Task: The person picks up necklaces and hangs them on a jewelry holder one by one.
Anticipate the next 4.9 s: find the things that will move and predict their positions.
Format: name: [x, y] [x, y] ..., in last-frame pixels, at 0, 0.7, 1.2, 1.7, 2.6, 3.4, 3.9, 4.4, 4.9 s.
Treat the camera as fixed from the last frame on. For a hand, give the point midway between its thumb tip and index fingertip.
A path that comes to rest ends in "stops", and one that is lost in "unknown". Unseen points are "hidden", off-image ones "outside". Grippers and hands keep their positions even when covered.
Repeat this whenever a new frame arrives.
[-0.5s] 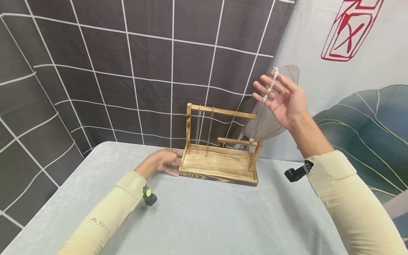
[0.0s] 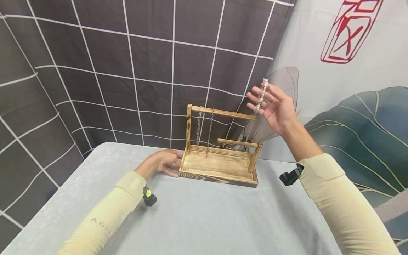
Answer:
pastel beaded necklace with pendant: [261, 100] [246, 111] [235, 115] [227, 120] [220, 127] stops
right hand: [268, 84] [253, 95] [240, 100] [232, 107] [226, 120] [236, 121] [234, 137] [229, 155] [226, 160]

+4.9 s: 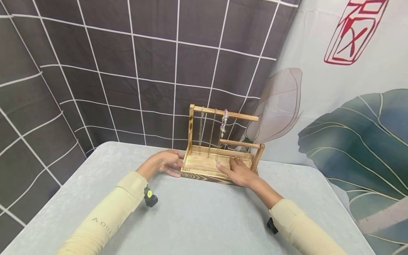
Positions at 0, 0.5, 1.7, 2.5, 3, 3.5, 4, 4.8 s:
thin silver chain necklace: hidden hidden [225, 166] [228, 164] [230, 161] stops
right hand: [228, 161] [221, 168] [224, 168] [228, 166] [229, 159] [231, 162] [234, 158] [228, 154]

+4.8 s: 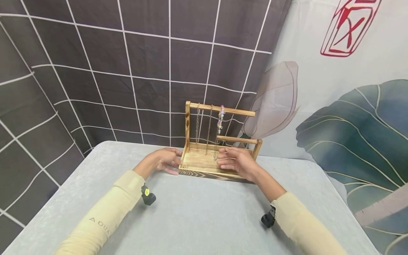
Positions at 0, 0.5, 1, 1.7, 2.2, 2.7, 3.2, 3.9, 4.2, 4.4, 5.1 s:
thin silver chain necklace: [228, 157] [233, 153] [241, 143] [250, 128] [259, 116] [263, 109] [259, 113] [255, 110] [256, 111] [254, 114] [242, 122]
right hand: [226, 151] [229, 140] [240, 124] [251, 105] [262, 90] [269, 79] [268, 82] [264, 77] [264, 77] [262, 82] [247, 96]

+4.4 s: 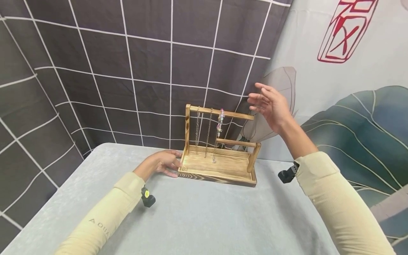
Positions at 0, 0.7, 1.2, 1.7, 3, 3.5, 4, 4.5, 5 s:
thin silver chain necklace: [254, 117] [242, 125] [233, 128] [228, 132] stops
thin gold chain necklace: [184, 169] [184, 169] [184, 169] [184, 169] [184, 169] [184, 169] [184, 169] [186, 169] [198, 168]
right hand: [261, 86] [247, 99] [237, 106] [232, 118] [219, 139] [200, 159] [191, 172] [187, 174] [200, 168]

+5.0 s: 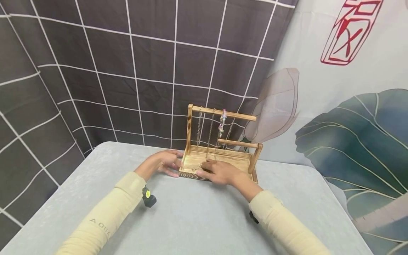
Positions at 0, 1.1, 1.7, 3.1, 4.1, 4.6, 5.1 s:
thin gold chain necklace: [199, 168] [203, 168] [202, 168] [206, 165] [209, 162] [216, 155] [227, 148]
right hand: [201, 169] [207, 168] [206, 168] [214, 163] [216, 157] [222, 145] [232, 136]

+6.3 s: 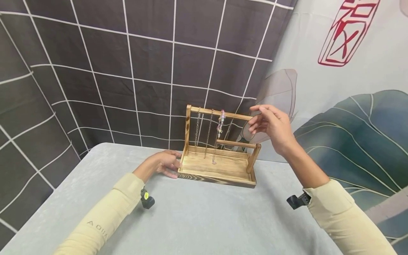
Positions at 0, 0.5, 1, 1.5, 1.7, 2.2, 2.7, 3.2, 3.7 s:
thin gold chain necklace: [249, 127] [260, 118] [262, 121] [255, 126] [251, 127] [245, 129] [242, 132] stops
right hand: [258, 108] [269, 97] [270, 101] [262, 105] [256, 107] [248, 109] [245, 115] [243, 125] [245, 129]

